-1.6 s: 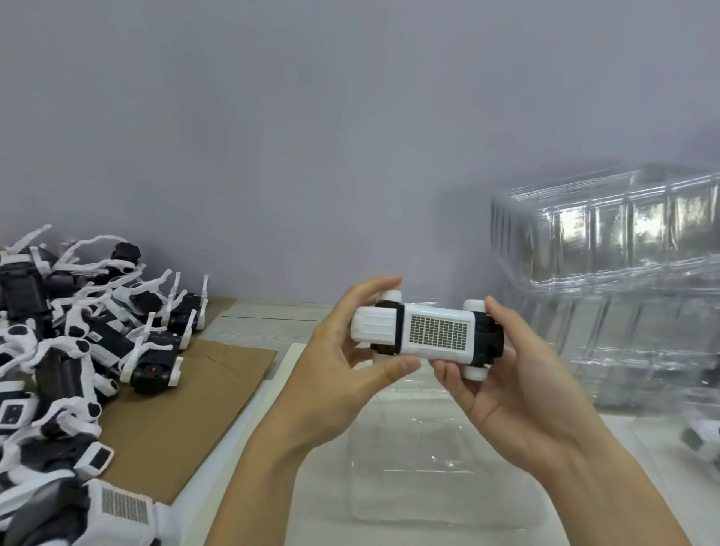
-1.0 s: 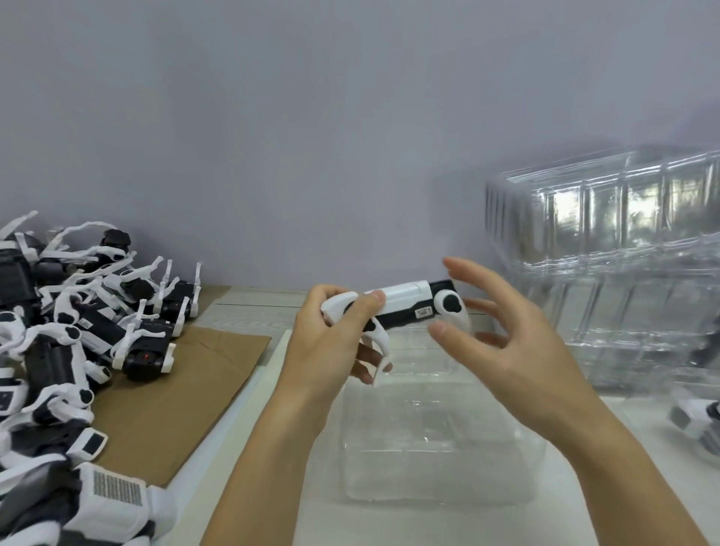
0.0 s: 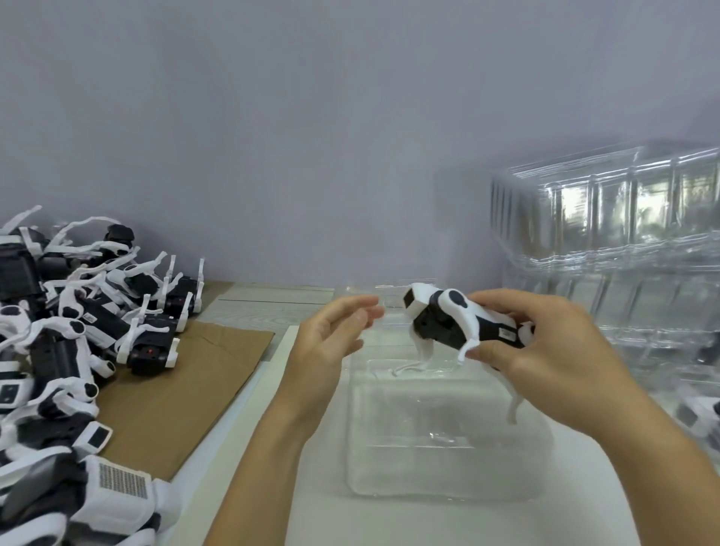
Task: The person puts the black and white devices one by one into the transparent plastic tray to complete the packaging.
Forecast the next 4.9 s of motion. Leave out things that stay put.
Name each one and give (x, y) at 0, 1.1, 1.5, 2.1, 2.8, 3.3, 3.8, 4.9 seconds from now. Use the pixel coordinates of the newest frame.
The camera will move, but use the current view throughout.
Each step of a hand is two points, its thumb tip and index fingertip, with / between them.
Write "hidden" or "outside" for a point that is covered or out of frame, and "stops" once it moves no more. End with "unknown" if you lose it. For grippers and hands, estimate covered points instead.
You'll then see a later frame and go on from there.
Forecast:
black and white robot dog: (467, 320) (451, 354) (449, 356) (437, 369) (442, 372) (444, 379) (435, 377) (448, 375)
clear plastic tray: (446, 426) (460, 424) (460, 425) (453, 429) (456, 426) (459, 425) (450, 421) (456, 413)
left hand: (368, 314)/(383, 300) (371, 357)/(390, 347) (379, 356)/(399, 345) (376, 358)/(401, 345) (379, 355)/(402, 345) (382, 357)/(401, 345) (374, 354)/(396, 344) (375, 353)/(398, 341)
right hand: (461, 350)/(453, 319) (461, 372)/(435, 356) (466, 369)/(431, 357) (454, 383)/(431, 376) (460, 387)/(441, 379) (465, 391)/(433, 384) (446, 390)/(428, 355) (487, 362)/(489, 374)

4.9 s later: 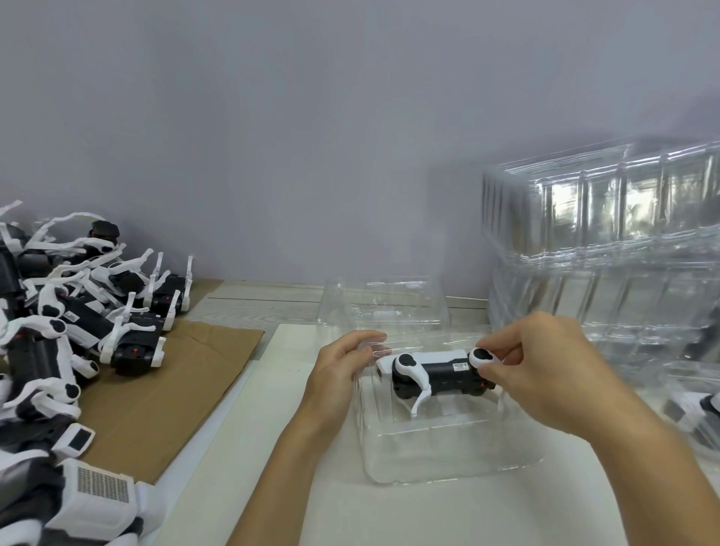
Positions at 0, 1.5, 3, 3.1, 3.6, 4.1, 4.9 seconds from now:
black and white robot dog: (439, 373) (439, 380) (438, 380) (438, 382) (436, 384) (431, 368) (424, 359)
clear plastic tray: (447, 411) (447, 412) (444, 412) (444, 413) (443, 414) (439, 397) (430, 380)
left hand: (366, 351)/(388, 338) (367, 348)/(390, 338) (404, 337)/(383, 335) (404, 343)/(382, 338) (472, 415)/(437, 324) (452, 442)/(438, 305) (380, 343)/(376, 307)
right hand: (478, 360)/(480, 371) (467, 343)/(461, 325) (473, 341)/(483, 315) (474, 345)/(482, 317) (476, 345)/(471, 322) (468, 328)/(471, 308) (476, 320)/(470, 290)

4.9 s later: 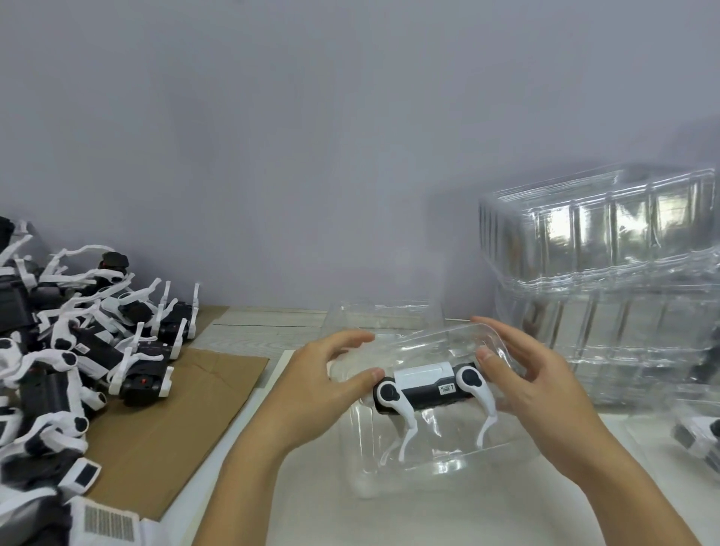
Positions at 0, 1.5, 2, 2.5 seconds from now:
black and white robot dog: (428, 386) (371, 307) (375, 313) (389, 321)
clear plastic tray: (434, 408) (355, 332) (357, 333) (393, 330)
right hand: (478, 346)/(471, 317) (409, 329)/(409, 279) (396, 354)/(430, 269) (453, 321)/(429, 309)

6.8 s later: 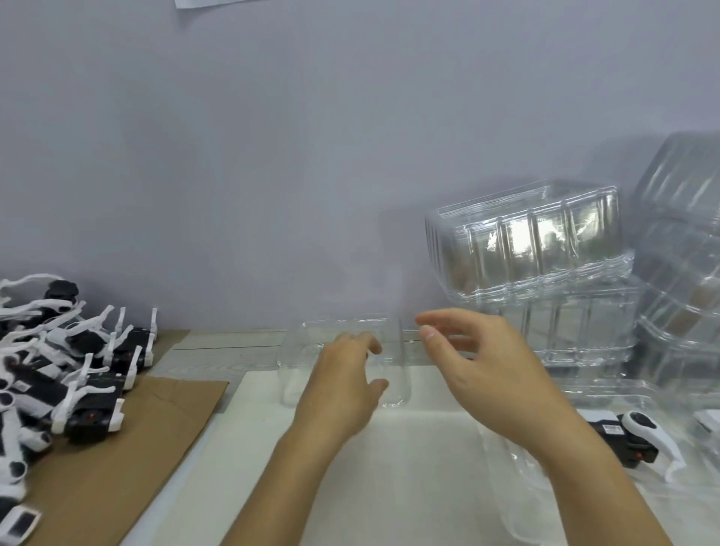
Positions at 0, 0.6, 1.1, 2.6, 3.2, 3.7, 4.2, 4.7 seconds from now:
clear plastic tray: (341, 358) (351, 340) (334, 349) (235, 364) (331, 454) (348, 448) (352, 476) (352, 476)
clear plastic tray: (341, 362) (354, 340) (347, 337) (363, 353) (345, 349) stops
black and white robot dog: (95, 410) (95, 410) (95, 410) (95, 410) (95, 410) (95, 410) (95, 410) (94, 392)
left hand: (394, 381)/(386, 349) (341, 348)/(344, 336) (322, 352)/(327, 333) (288, 378)/(291, 351) (398, 447)/(385, 409) (310, 383)/(318, 367) (227, 364)/(224, 361) (118, 399)/(138, 393)
right hand: (420, 327)/(410, 318) (400, 354)/(388, 364) (386, 350)/(372, 355) (375, 386)/(354, 367) (399, 391)/(389, 348) (410, 392)/(397, 350) (418, 372)/(401, 346) (420, 371)/(401, 346)

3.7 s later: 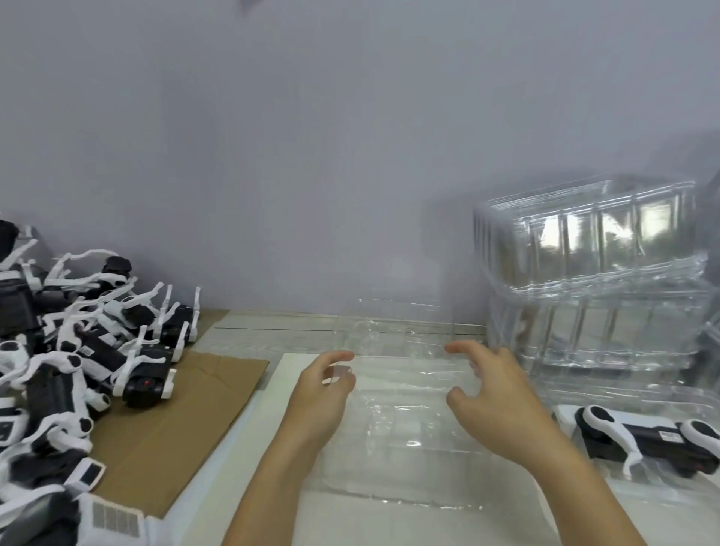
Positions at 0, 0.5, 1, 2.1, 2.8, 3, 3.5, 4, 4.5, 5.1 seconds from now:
clear plastic tray: (405, 430) (419, 455) (419, 455) (419, 455) (419, 455) (419, 455) (419, 455) (426, 455) (422, 448) (427, 444)
black and white robot dog: (147, 376) (147, 376) (151, 361) (394, 318) (413, 340) (401, 352) (415, 345) (410, 367) (411, 396) (417, 407)
left hand: (351, 367)/(359, 353) (272, 343)/(269, 341) (170, 370)/(186, 366) (359, 307)/(383, 318) (331, 301)/(348, 287) (345, 312)/(367, 306) (359, 321)/(362, 302) (370, 390)/(381, 364) (371, 392)/(376, 357) (368, 389)/(376, 355)
right hand: (452, 383)/(439, 341) (461, 365)/(444, 338) (463, 364)/(444, 337) (435, 316)/(392, 333) (446, 335)/(410, 347) (429, 354)/(398, 349) (425, 362)/(419, 331) (414, 382)/(417, 364) (443, 407)/(430, 396) (435, 418)/(427, 368)

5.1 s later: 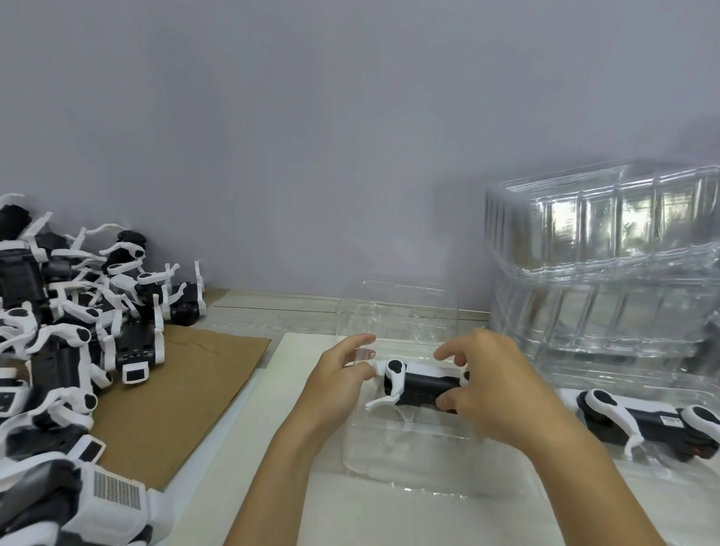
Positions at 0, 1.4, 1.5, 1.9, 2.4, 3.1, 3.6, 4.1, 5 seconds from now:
clear plastic tray: (434, 422) (426, 409) (421, 404) (417, 402) (420, 402) (419, 402) (408, 375) (411, 352) (425, 366)
black and white robot dog: (425, 385) (409, 379) (407, 377) (405, 379) (410, 375) (412, 377) (403, 359) (405, 338) (426, 362)
left hand: (372, 369)/(381, 336) (359, 365)/(372, 331) (351, 362)/(362, 329) (351, 363)/(361, 330) (361, 351)/(362, 332) (379, 345)/(359, 335) (378, 338)/(353, 310) (375, 330)/(348, 290) (465, 453)/(448, 349)
right hand: (440, 398)/(433, 350) (377, 374)/(387, 364) (375, 367)/(376, 364) (384, 358)/(375, 370) (445, 351)/(444, 370) (444, 348)/(475, 324) (449, 331)/(459, 319) (451, 325)/(470, 290) (459, 321)/(469, 311)

